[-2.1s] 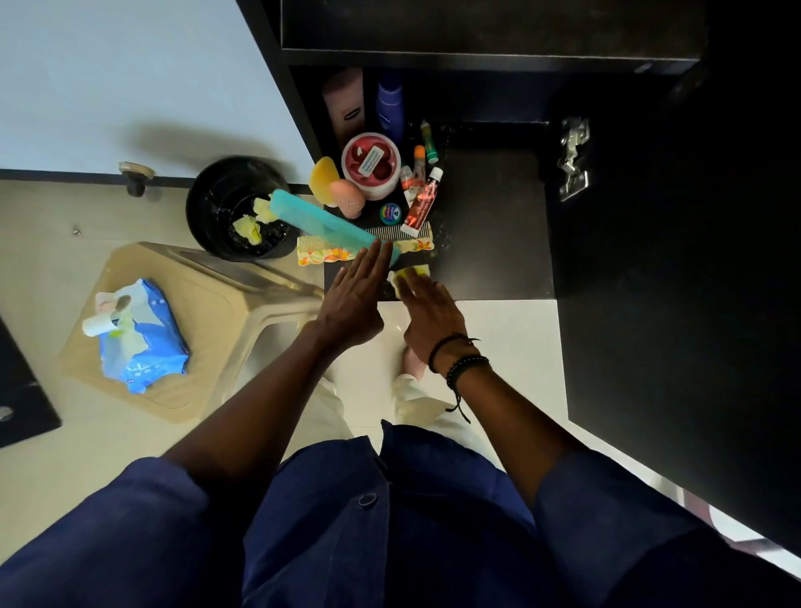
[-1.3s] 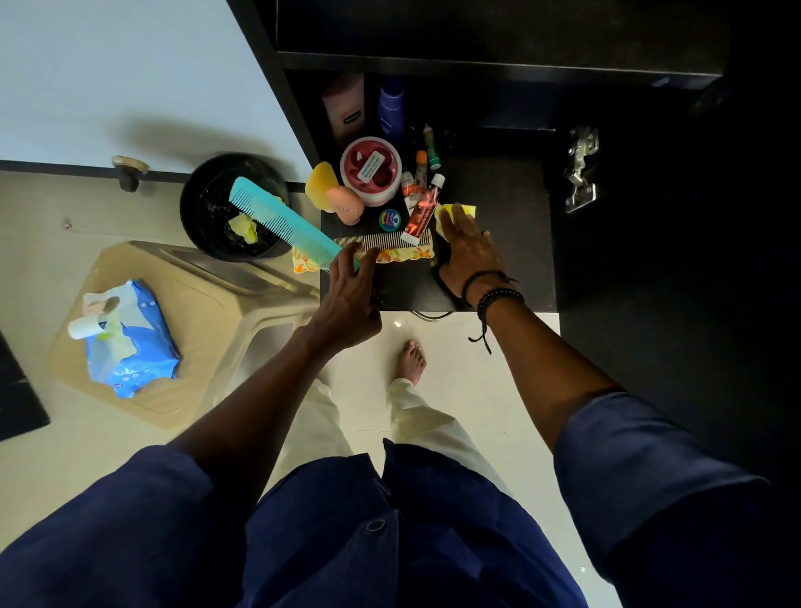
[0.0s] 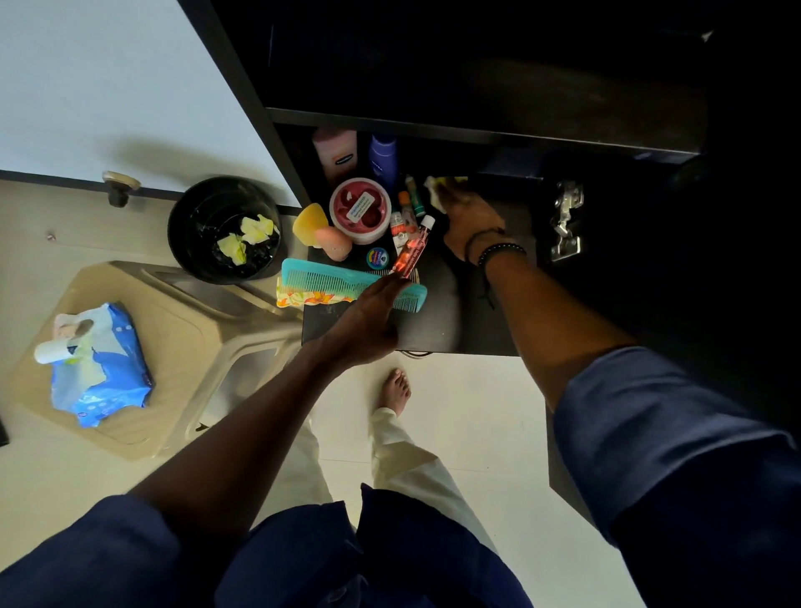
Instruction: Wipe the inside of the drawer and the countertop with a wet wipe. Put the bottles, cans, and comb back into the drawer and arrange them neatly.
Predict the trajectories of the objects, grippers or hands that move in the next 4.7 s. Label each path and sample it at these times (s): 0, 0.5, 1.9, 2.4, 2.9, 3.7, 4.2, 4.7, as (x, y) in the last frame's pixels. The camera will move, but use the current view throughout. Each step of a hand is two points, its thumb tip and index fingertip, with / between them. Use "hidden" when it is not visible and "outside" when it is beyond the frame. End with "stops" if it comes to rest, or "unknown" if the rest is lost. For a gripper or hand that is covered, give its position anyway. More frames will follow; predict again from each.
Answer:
yellow wet wipe: (443, 191) (461, 218) (425, 332) (390, 327) (485, 325) (350, 180) (405, 100) (413, 103)
left hand: (388, 325)/(408, 274) (376, 335)/(391, 282) (366, 366)/(370, 315) (335, 374)/(351, 324) (353, 375)/(369, 329) (275, 275)/(279, 227) (317, 250)/(322, 193) (354, 192)/(357, 157)
right hand: (454, 220)/(442, 172) (457, 262)/(467, 213) (420, 357)/(419, 335) (399, 362)/(389, 341) (483, 338)/(483, 327) (343, 193)/(350, 163) (421, 140)/(431, 77) (390, 164)/(408, 155)

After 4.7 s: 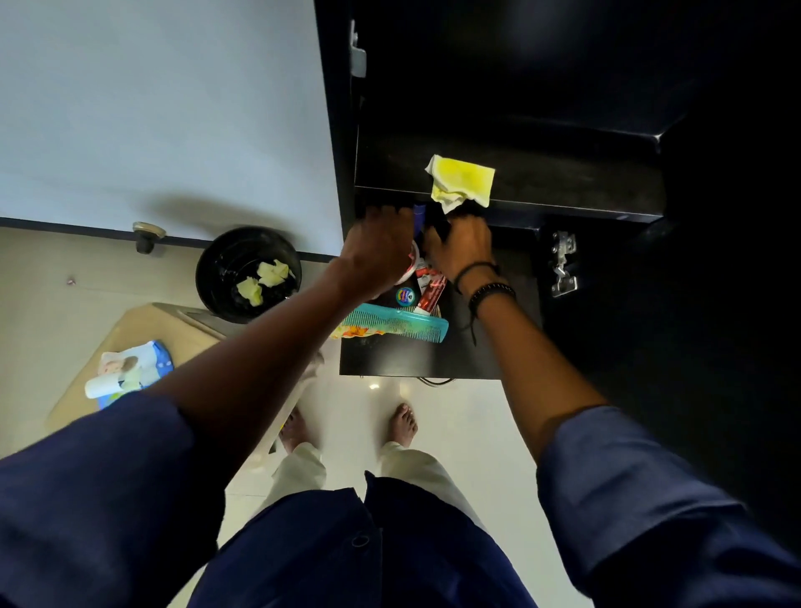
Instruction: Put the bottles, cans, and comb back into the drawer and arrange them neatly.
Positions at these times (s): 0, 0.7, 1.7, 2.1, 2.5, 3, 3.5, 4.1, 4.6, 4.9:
blue bottle: (419, 219) (481, 232) (527, 233) (547, 234) (534, 236) (507, 251) (510, 256) (539, 233) (543, 236) (548, 228)
left hand: (401, 243)/(403, 216) (419, 224)/(417, 204) (536, 235)/(534, 231) (522, 249)/(521, 244) (472, 276)/(486, 228) (408, 308)/(430, 251) (417, 309)/(444, 257) (451, 308)/(473, 259) (439, 299)/(456, 252) (406, 286)/(399, 246)
right hand: (427, 222)/(439, 214) (489, 224)/(497, 233) unknown

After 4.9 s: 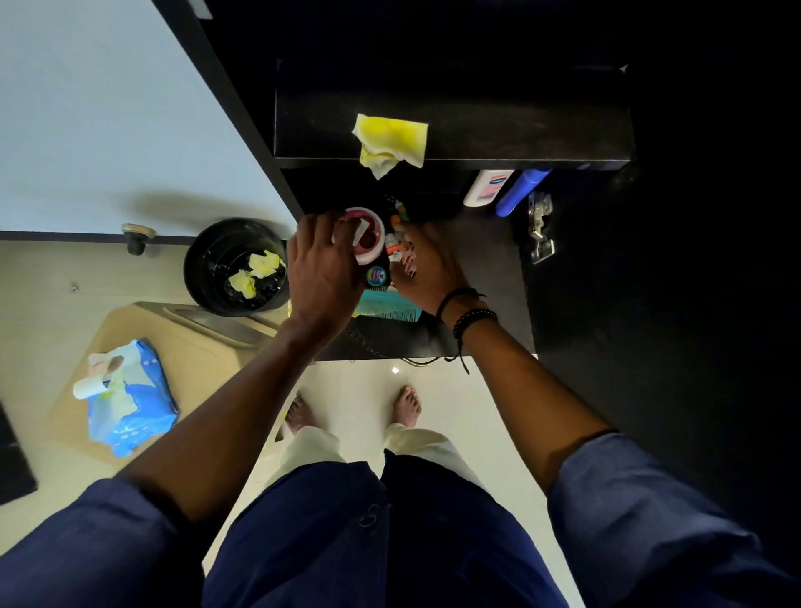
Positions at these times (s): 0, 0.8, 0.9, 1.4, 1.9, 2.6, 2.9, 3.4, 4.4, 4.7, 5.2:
white jar with red lid: (360, 234) (351, 233) (357, 227) (493, 245) (498, 246) (505, 243) stops
peach bottle: (335, 264) (339, 266) (339, 265) (340, 267) (337, 268) (406, 237) (476, 214) (503, 200) stops
yellow tube: (315, 247) (319, 240) (319, 240) (323, 241) (323, 240) (400, 224) (430, 218) (485, 207) (412, 205) (424, 215) (432, 207)
left hand: (361, 265)/(349, 222) (331, 272)/(337, 234) (332, 273)/(338, 237) (333, 272)/(345, 251) (327, 271)/(340, 254) (405, 243)/(409, 245) (442, 235)/(450, 219) (483, 210)/(496, 181) (455, 237)/(468, 186) (409, 247)/(411, 196) (394, 258)/(407, 221)
right hand: (395, 265)/(396, 225) (344, 260)/(349, 204) (355, 254)/(364, 193) (474, 266)/(510, 215) (458, 262)/(485, 226) (399, 251)/(396, 243) (470, 220)/(480, 213) (504, 204)/(517, 210) (473, 244)/(480, 218) (439, 230)/(446, 204) (426, 230)/(445, 211)

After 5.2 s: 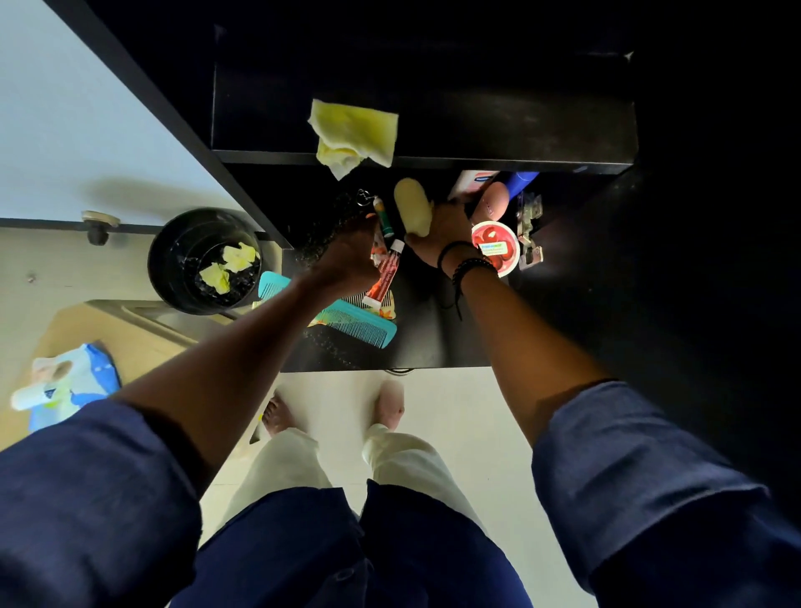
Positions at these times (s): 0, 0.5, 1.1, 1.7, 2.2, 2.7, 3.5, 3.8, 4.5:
teal comb: (333, 312) (333, 312) (333, 312) (333, 312) (333, 312) (333, 312) (331, 315) (325, 314) (442, 296)
orange floral comb: (372, 303) (372, 303) (372, 303) (372, 303) (372, 303) (372, 303) (359, 311) (339, 306) (433, 305)
yellow tube: (413, 207) (461, 200) (454, 194) (408, 203) (449, 206) (451, 223) stops
red ointment tube: (384, 275) (384, 275) (384, 275) (384, 275) (399, 282) (399, 295) (489, 309) stops
small white tube with teal cap: hidden hidden hidden (374, 240) (415, 233) (416, 252) stops
small round blue tin: (349, 282) (349, 282) (349, 282) (349, 282) (349, 282) (349, 282) (349, 282) (349, 282) (386, 231)
small orange-capped tube: (374, 229) (374, 229) (374, 229) (379, 228) (422, 218) stops
small green tube: (383, 218) (383, 218) (383, 218) (386, 218) (427, 207) (431, 212) stops
metal key ring: (363, 198) (363, 198) (363, 198) (377, 198) (388, 197) stops
left hand: (368, 264)/(383, 223) (393, 250)/(376, 209) (382, 254)/(367, 208) (383, 249)/(375, 223) (424, 251)/(426, 221) (375, 293)/(380, 245) (344, 323)/(332, 270) (319, 340)/(319, 278) (389, 286)/(380, 236)
right hand: (405, 233)/(427, 211) (462, 208)/(485, 203) (427, 230)/(438, 207) (400, 233)/(405, 209) (429, 239)/(432, 219) (419, 297)/(414, 285) (397, 333)/(408, 295) (370, 324)/(369, 283) (480, 328)/(485, 314)

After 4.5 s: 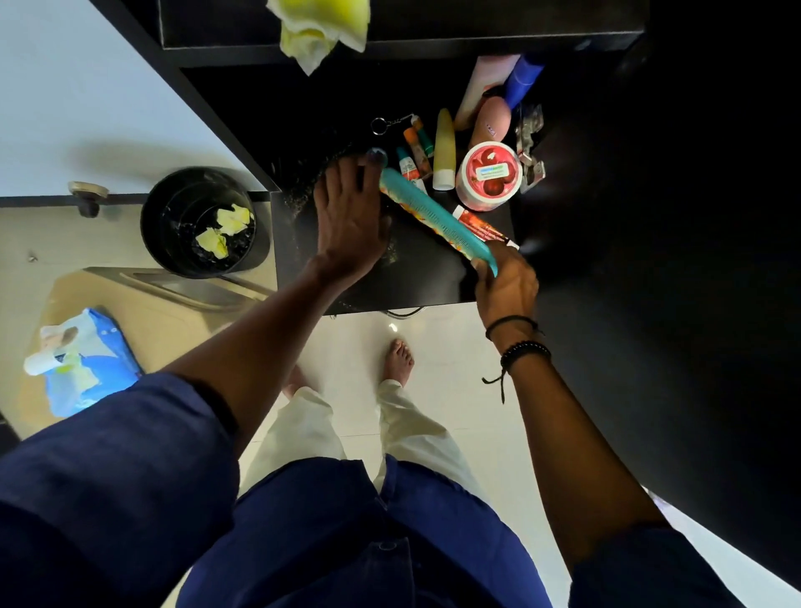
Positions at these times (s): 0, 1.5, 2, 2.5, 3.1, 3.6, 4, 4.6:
orange floral comb: (428, 226) (427, 164) (456, 201) (453, 202) (450, 201) (453, 203) (446, 206) (419, 176)
small white tube with teal cap: (409, 168) (409, 168) (391, 179) (394, 191) (394, 193) (389, 195) (407, 197) (492, 166)
small round blue tin: (376, 158) (474, 224) (483, 231) stops
left hand: (383, 218)/(369, 163) (487, 237)/(477, 201) (440, 213)/(409, 194) (402, 206)/(383, 198) (413, 209)/(385, 204) (394, 189)/(366, 195) (425, 195)/(408, 207) (506, 176)/(472, 166)
right hand: (481, 254)/(486, 241) (484, 259)/(509, 241) (481, 260)/(506, 238) (479, 266)/(509, 241) (470, 263)/(503, 233) (476, 271)/(505, 244) (469, 273)/(501, 242) (462, 283)/(488, 251)

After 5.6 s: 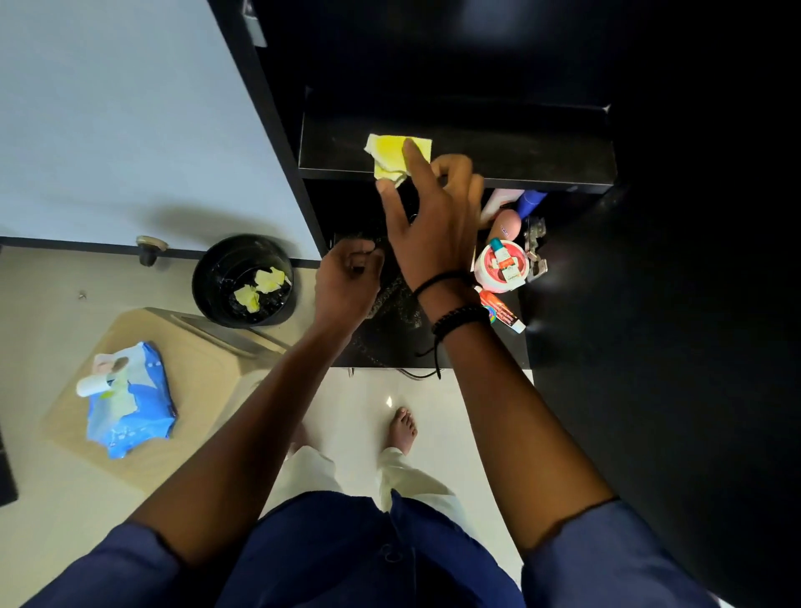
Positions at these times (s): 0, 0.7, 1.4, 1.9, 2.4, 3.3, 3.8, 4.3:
yellow wet wipe: (397, 157) (397, 336) (340, 347) (327, 324) (374, 292) (391, 348) (362, 316) (413, 255)
teal comb: hidden (451, 298) (451, 298) (451, 298) (451, 298) (451, 298) (451, 298) (453, 279)
left hand: (380, 253)/(377, 253) (323, 323)/(319, 311) (310, 326)/(307, 316) (297, 324)/(300, 317) (306, 338)/(322, 343) (290, 358)/(308, 336) (302, 332)/(317, 314) (314, 312)/(325, 293)
right hand: (395, 181)/(413, 154) (387, 380)/(393, 355) (323, 378)/(337, 341) (305, 360)/(318, 329) (345, 322)/(361, 292) (384, 384)/(384, 351) (363, 345)/(369, 314) (395, 275)/(416, 251)

